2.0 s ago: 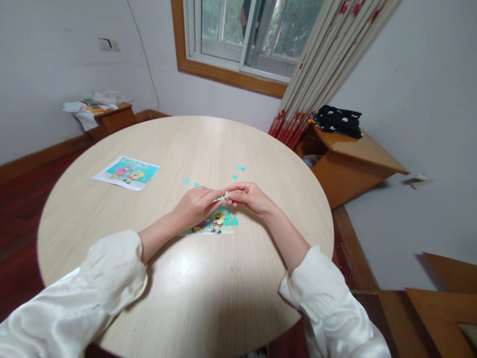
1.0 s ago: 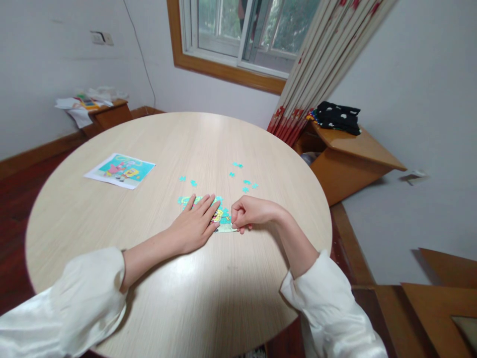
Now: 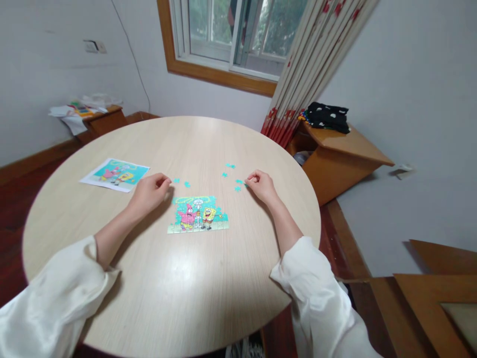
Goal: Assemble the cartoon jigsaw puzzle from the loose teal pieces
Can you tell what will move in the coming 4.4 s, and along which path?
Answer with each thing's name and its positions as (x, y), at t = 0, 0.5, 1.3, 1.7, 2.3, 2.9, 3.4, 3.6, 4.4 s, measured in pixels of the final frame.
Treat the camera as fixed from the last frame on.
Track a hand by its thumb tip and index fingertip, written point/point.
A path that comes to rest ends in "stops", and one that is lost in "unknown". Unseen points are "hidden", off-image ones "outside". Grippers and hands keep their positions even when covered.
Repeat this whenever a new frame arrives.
teal jigsaw piece: (238, 189) (238, 189) (227, 194) (223, 206) (222, 210) stops
right hand: (245, 182)/(247, 182) (237, 191)/(236, 189) (226, 196)/(226, 193) (222, 205)/(221, 206) (223, 209)/(222, 210) (223, 210)/(221, 212) (223, 211)/(223, 210) (223, 211)/(224, 209) (244, 188)/(242, 183)

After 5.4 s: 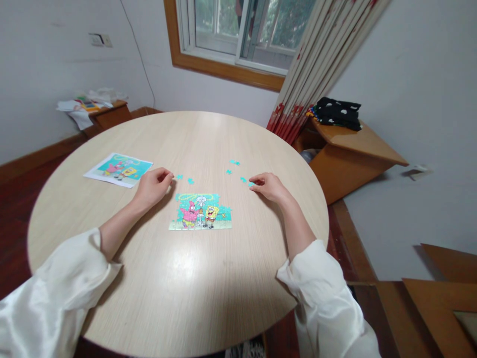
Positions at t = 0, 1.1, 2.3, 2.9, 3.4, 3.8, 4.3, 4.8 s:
teal jigsaw piece: (251, 185) (231, 190) (220, 198) (218, 200) (218, 200) (225, 192) (221, 195) (218, 199)
right hand: (250, 188)/(248, 183) (230, 187)/(232, 189) (220, 198)/(223, 196) (219, 200)/(222, 200) (219, 200)/(222, 200) (226, 190)/(224, 189) (223, 195)/(219, 196) (220, 201)/(221, 199)

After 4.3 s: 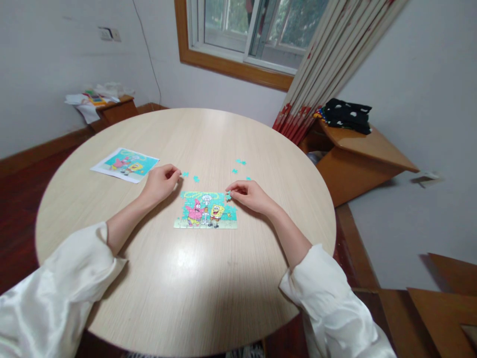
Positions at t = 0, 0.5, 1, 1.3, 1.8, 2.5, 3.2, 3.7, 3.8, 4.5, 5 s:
teal jigsaw piece: (229, 195) (225, 198) (239, 192) (237, 194) (233, 197) (232, 200) (227, 199) (226, 199) (226, 199) (210, 197) (207, 197)
left hand: (179, 172)/(180, 178) (179, 172)/(180, 178) (179, 172)/(181, 178) (179, 172)/(180, 178) (180, 172)/(180, 178) (179, 172)/(180, 178) (179, 172)/(181, 178) (179, 172)/(181, 177) (179, 172)/(181, 178) (207, 199)/(207, 192) (206, 198)/(206, 197)
right hand: (229, 194)/(225, 195) (225, 201)/(226, 198) (237, 187)/(233, 189) (235, 191)/(233, 190) (230, 193)/(232, 193) (229, 198)/(231, 198) (224, 196)/(226, 196) (225, 194)/(226, 196) (224, 194)/(226, 194) (210, 194)/(218, 191) (209, 196)/(217, 193)

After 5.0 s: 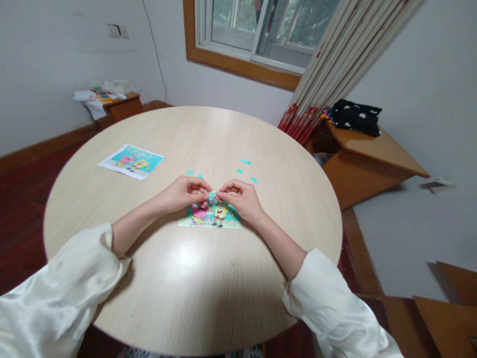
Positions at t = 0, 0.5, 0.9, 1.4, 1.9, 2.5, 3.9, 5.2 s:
teal jigsaw piece: (212, 196) (187, 193) (185, 191) (183, 192) (185, 193) (180, 191) (183, 208) (181, 202)
left hand: (211, 197)/(211, 196) (185, 193)/(189, 195) (186, 196)/(188, 197) (183, 192)/(179, 192) (183, 194)/(184, 195) (177, 196)/(180, 194) (180, 215)/(176, 211) (176, 205)/(182, 203)
right hand: (214, 195)/(222, 192) (220, 192)/(226, 190) (220, 192)/(226, 191) (221, 193)/(226, 192) (221, 194)/(226, 192) (221, 195)/(226, 194) (225, 192)/(228, 191) (252, 207)/(253, 207)

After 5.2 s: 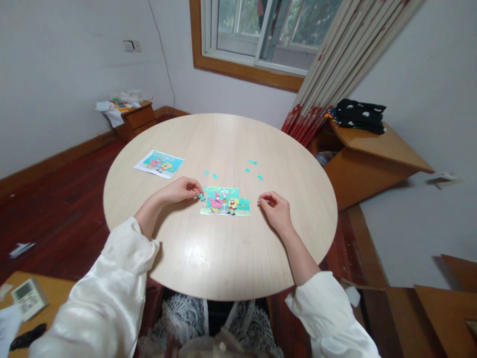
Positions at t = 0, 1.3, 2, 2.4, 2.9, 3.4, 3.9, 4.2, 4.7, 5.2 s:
teal jigsaw piece: (201, 196) (203, 196) (203, 192) (235, 181) (243, 184) (247, 191) stops
left hand: (198, 198)/(202, 196) (203, 198)/(201, 195) (202, 194)/(200, 194) (238, 185)/(229, 186) (245, 189)/(239, 190) (233, 190)/(235, 192) (239, 207)/(241, 198) (240, 210)/(238, 197) stops
right hand: (259, 199)/(260, 200) (259, 199)/(258, 199) (260, 198)/(259, 199) (240, 191)/(236, 192) (241, 186)/(242, 189) (251, 190)/(246, 192) (248, 193)/(245, 190) stops

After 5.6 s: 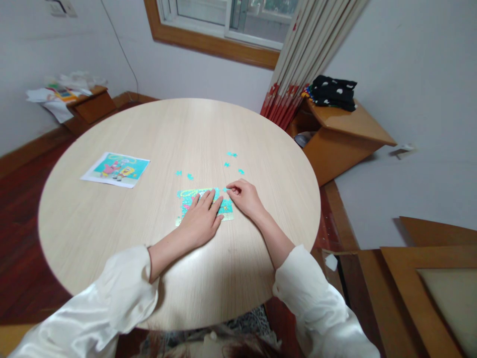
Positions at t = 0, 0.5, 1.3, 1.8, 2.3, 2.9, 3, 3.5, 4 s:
teal jigsaw piece: (241, 171) (241, 171) (242, 172) (240, 172) (240, 175) (241, 181) (241, 183) (231, 193) (227, 194)
right hand: (229, 191)/(225, 191) (229, 192)/(225, 191) (248, 178)/(240, 173) (247, 179)/(238, 174) (244, 180)/(237, 174) (240, 184)/(236, 185) (240, 184)/(236, 185) (230, 189)/(228, 186) (227, 194)/(223, 194)

